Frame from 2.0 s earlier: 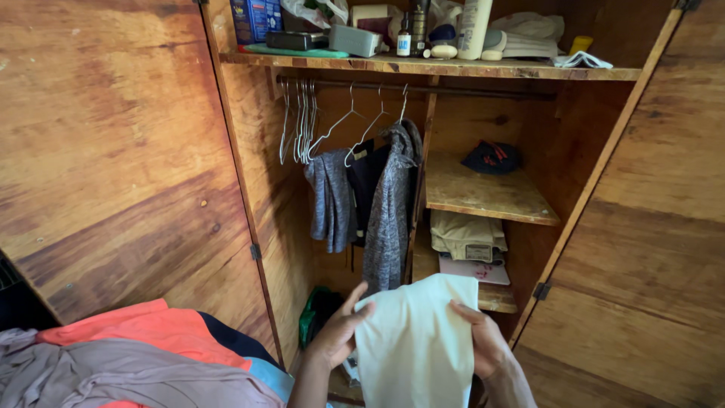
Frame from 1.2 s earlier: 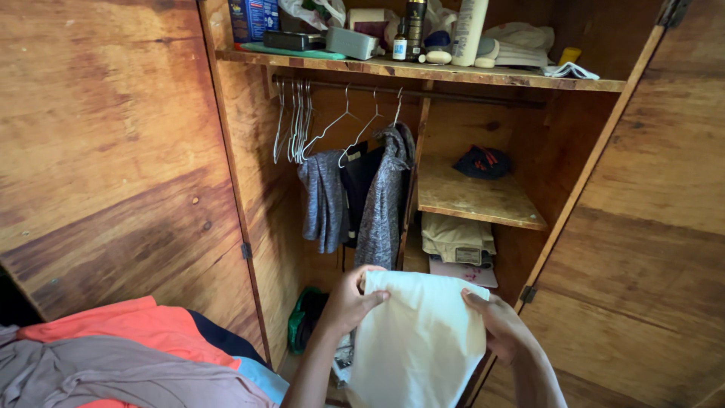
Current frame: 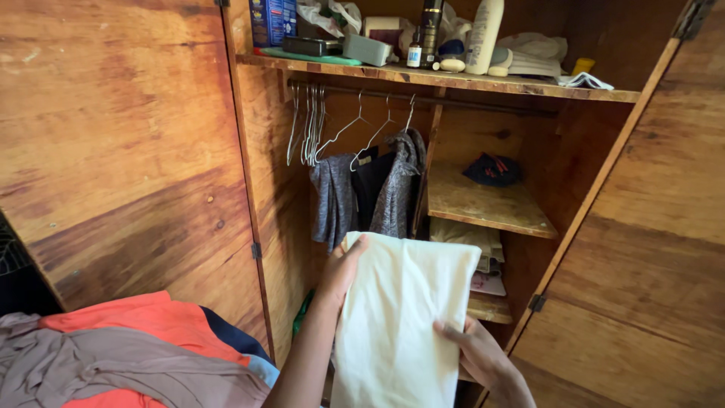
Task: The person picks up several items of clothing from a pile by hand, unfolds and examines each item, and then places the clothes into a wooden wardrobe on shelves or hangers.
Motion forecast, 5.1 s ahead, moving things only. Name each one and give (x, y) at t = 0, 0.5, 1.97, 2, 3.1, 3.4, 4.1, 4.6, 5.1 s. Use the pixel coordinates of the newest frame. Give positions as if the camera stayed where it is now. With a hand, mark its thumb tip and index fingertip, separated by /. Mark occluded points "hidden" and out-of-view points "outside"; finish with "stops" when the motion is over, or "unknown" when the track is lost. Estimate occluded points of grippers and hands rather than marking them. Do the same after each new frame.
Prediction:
cream white garment: (402, 323) (408, 315) (407, 331) (406, 330) (396, 302) (402, 323) (415, 313) (433, 314) (476, 303)
left hand: (364, 238)/(373, 238) (377, 312)/(382, 301) (382, 295)/(375, 276) (381, 294)/(374, 273) (365, 286)/(383, 279) (360, 284)/(388, 284) (381, 305)/(382, 282) (393, 307)/(395, 286) (438, 299)/(440, 274)
right hand: (435, 323)/(437, 314) (444, 303)/(437, 301) (439, 313)/(446, 309) (439, 312)/(444, 310) (448, 298)/(451, 286) (463, 323)/(435, 321) (470, 316)/(455, 312) (475, 336)/(472, 322) (531, 333)/(507, 333)

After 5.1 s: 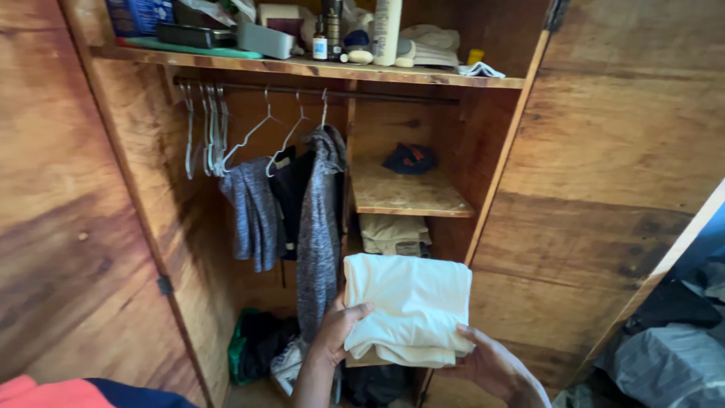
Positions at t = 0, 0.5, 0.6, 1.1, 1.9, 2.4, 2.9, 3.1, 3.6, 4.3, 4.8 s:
cream white garment: (408, 307) (430, 266) (440, 265) (449, 259) (414, 211) (386, 153) (381, 164) stops
left hand: (370, 308)/(370, 280) (429, 289)/(410, 271) (443, 288)/(420, 270) (451, 279)/(435, 255) (417, 225)/(403, 200) (388, 163)/(372, 146) (394, 222)/(384, 216) (398, 242)/(385, 235) (375, 319)/(364, 311) outside outside
right hand: (461, 323)/(440, 326) (492, 272)/(478, 262) (481, 274)/(480, 259) (488, 249)/(482, 232) (437, 207)/(445, 190) (425, 158)/(424, 158) (454, 206)/(449, 204) (474, 222)/(467, 219) (452, 271)/(444, 269) (236, 379)/(226, 382) outside

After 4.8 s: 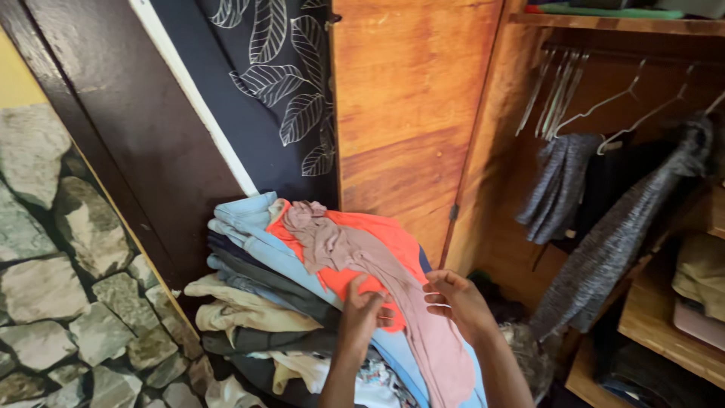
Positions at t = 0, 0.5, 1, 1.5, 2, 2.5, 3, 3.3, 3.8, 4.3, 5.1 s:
dusty pink top: (379, 266) (364, 250) (377, 259) (390, 272) (395, 299) (398, 308) (413, 313) (415, 320) (397, 326) (389, 311) (389, 308)
left hand: (380, 292)/(368, 277) (377, 290)/(369, 272) (375, 278)/(379, 277) (370, 276)/(376, 287) (346, 284)/(354, 278) (331, 274)/(343, 269) (313, 243)/(320, 234) (309, 247)/(313, 255) (382, 261)/(377, 239) (357, 231)/(354, 236) (356, 221)/(364, 220)
right hand: (435, 279)/(429, 281) (379, 258)/(378, 257) (400, 251)/(399, 259) (421, 262)/(413, 263) (423, 290)/(404, 299) (455, 274)/(436, 274) (525, 267)/(504, 273) (547, 299)/(536, 296) (465, 330)/(460, 334) (450, 277)/(457, 262) (467, 261)/(450, 260)

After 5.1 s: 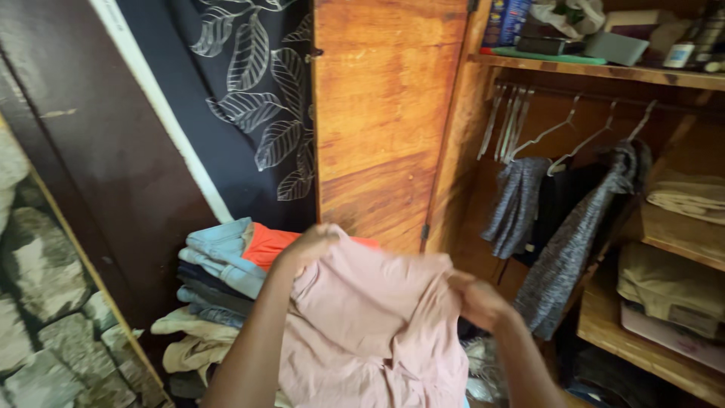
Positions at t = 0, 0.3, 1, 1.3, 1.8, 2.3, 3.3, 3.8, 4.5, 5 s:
dusty pink top: (372, 326) (421, 313) (647, 368) (673, 379) outside outside (694, 402) (666, 386) (628, 365) (628, 358)
left hand: (340, 240)/(347, 239) (389, 199)/(393, 193) (577, 210)/(580, 214) (598, 228)/(593, 234) (646, 297)/(647, 297) (649, 321)/(641, 322) (642, 318)/(651, 330) (700, 323)/(701, 324) (680, 310)/(699, 323) (582, 307)/(593, 295)
right hand: (447, 273)/(430, 273) (544, 257)/(531, 240) outside outside outside outside outside (699, 336)/(686, 334) (668, 365)/(701, 331) (692, 333)/(672, 330)

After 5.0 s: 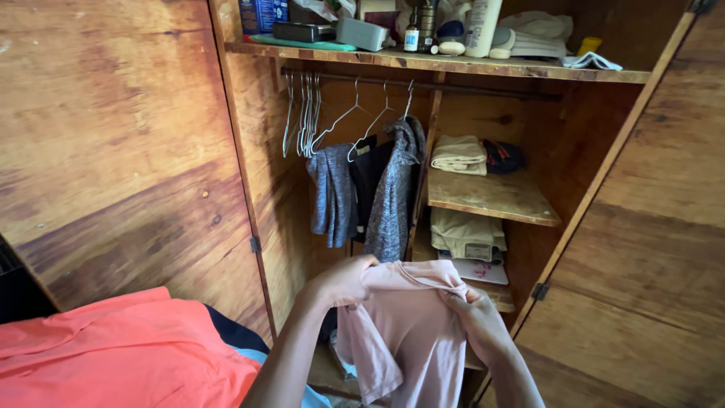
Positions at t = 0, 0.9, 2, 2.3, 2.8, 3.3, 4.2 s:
dusty pink top: (406, 331) (436, 322) (407, 324) (399, 331) (392, 318) (426, 355) (406, 332)
left hand: (367, 295)/(376, 279) (374, 294)/(378, 289) (367, 284)/(374, 283) (369, 272)/(377, 271) (357, 250)/(368, 256) (379, 315)/(389, 318) (367, 266)/(369, 252)
right hand: (443, 292)/(432, 293) (501, 277)/(486, 275) (486, 288)/(472, 285) (459, 338)/(461, 324) (428, 333)/(423, 337) (457, 315)/(445, 312) (479, 295)/(474, 287)

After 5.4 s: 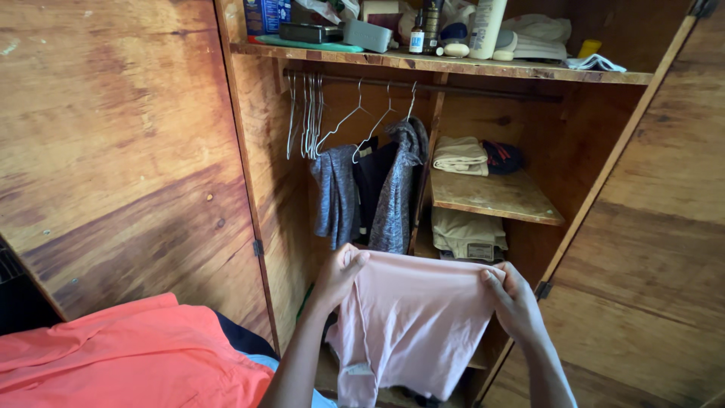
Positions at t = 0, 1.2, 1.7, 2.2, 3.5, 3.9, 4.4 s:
dusty pink top: (412, 323) (412, 311) (407, 324) (402, 339) (413, 317) (412, 329) (409, 282)
left hand: (365, 255)/(361, 263) (352, 254)/(355, 252) (351, 292)/(360, 295) (352, 293)/(358, 291) (357, 273)/(359, 275) (361, 289)/(367, 291) (390, 273)/(389, 269)
right hand: (486, 271)/(483, 281) (524, 252)/(486, 244) (476, 299)/(448, 300) (459, 313)/(459, 317) (477, 287)/(476, 294) (471, 306)/(461, 312) (389, 305)/(384, 294)

